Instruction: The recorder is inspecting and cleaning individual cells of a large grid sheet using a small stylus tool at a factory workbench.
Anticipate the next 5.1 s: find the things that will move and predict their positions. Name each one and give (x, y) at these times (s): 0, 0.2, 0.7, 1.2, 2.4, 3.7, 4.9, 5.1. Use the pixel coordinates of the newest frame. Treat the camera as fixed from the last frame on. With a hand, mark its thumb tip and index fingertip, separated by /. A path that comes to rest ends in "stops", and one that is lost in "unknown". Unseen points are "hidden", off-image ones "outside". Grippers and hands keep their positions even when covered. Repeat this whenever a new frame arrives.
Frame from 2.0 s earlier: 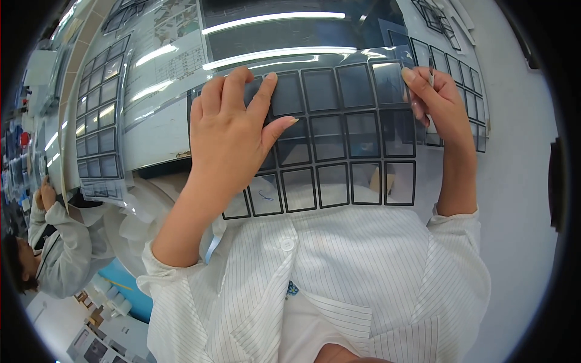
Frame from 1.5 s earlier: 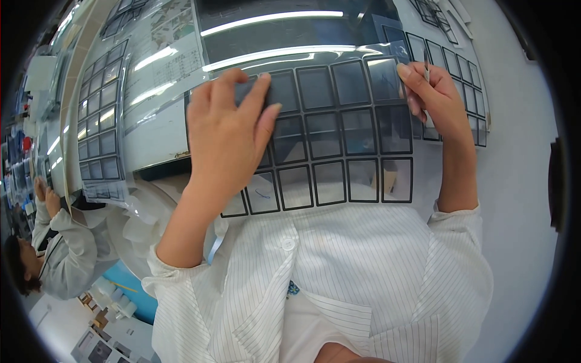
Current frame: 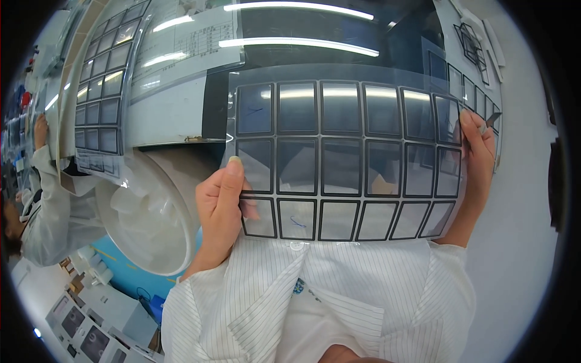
clear sheet with black grid cells: (356, 166) (360, 169) (363, 173) (363, 172) (357, 167) (343, 146) (348, 142) (350, 142)
small metal stylus tool: (488, 124) (492, 130) (493, 134) (493, 133) (489, 125) (474, 113) (478, 102) (481, 97)
left hand: (230, 161)/(247, 195) (234, 163)/(251, 198) (231, 166)/(246, 200) (232, 169)/(250, 203) (224, 164)/(242, 200) (201, 131)/(214, 168) (210, 131)/(230, 169) (212, 128)/(237, 168)
right hand: (466, 112)/(458, 126) (469, 118)/(459, 122) (469, 119)/(463, 137) (470, 120)/(459, 119) (467, 113)/(460, 135) (453, 98)/(455, 133) (455, 93)/(455, 121) (459, 94)/(458, 121)

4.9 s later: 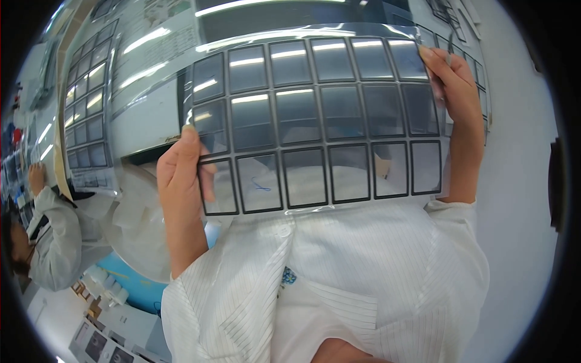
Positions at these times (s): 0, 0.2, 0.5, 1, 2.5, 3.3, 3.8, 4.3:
clear sheet with black grid cells: (316, 114) (319, 114) (321, 114) (326, 112) (301, 82) (296, 80) (299, 86) (301, 88)
small metal stylus tool: (449, 53) (452, 47) (454, 48) (456, 46) (435, 33) (431, 30) (433, 40) (435, 40)
left hand: (182, 129)/(208, 163) (183, 126)/(214, 160) (177, 127)/(216, 159) (179, 124)/(221, 156) (165, 92)/(180, 116) (159, 94)/(175, 118) (157, 96)/(175, 119) (157, 100)/(178, 122)
right hand: (423, 48)/(430, 77) (427, 48)/(433, 77) (429, 48)/(428, 68) (433, 51)/(425, 61) (411, 25)/(418, 52) (407, 22)/(417, 53) (409, 29)/(420, 63) (408, 31)/(423, 63)

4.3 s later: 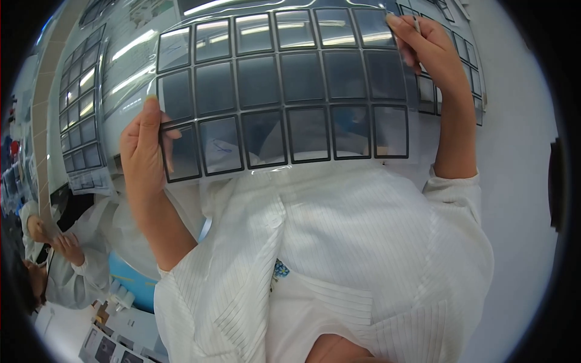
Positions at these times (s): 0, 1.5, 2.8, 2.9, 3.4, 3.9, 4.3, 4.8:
clear sheet with black grid cells: (281, 80) (259, 64) (251, 90) (252, 90) (254, 87) (254, 85) (248, 99) (244, 106)
small metal stylus tool: (417, 25) (378, 24) (376, 30) (376, 31) (374, 32) (377, 30) (390, 36) (394, 42)
left hand: (145, 102)/(166, 121) (110, 143)/(142, 150) (143, 171)/(156, 187) (144, 170)/(156, 185) (154, 150)/(160, 168) (160, 144)/(171, 156) (135, 158)/(146, 165) (130, 169)/(144, 183)
right hand: (388, 17)/(405, 48) (355, 24)/(375, 45) (349, 31)/(375, 54) (349, 31)/(374, 54) (349, 31)/(372, 53) (351, 30)/(374, 52) (359, 34)/(387, 62) (361, 39)/(389, 69)

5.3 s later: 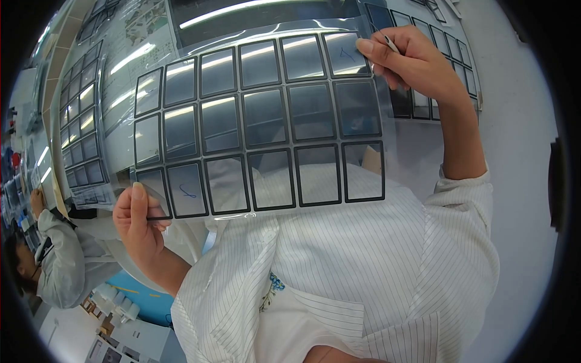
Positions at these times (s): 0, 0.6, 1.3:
clear sheet with black grid cells: (242, 119) (240, 115) (236, 105)
small metal stylus tool: (391, 44) (389, 40) (366, 28)
left hand: (130, 185)/(146, 202) (132, 185)/(147, 195) (152, 167)/(163, 175)
right hand: (359, 44)/(387, 74) (355, 39)/(383, 68) (340, 33)/(364, 53)

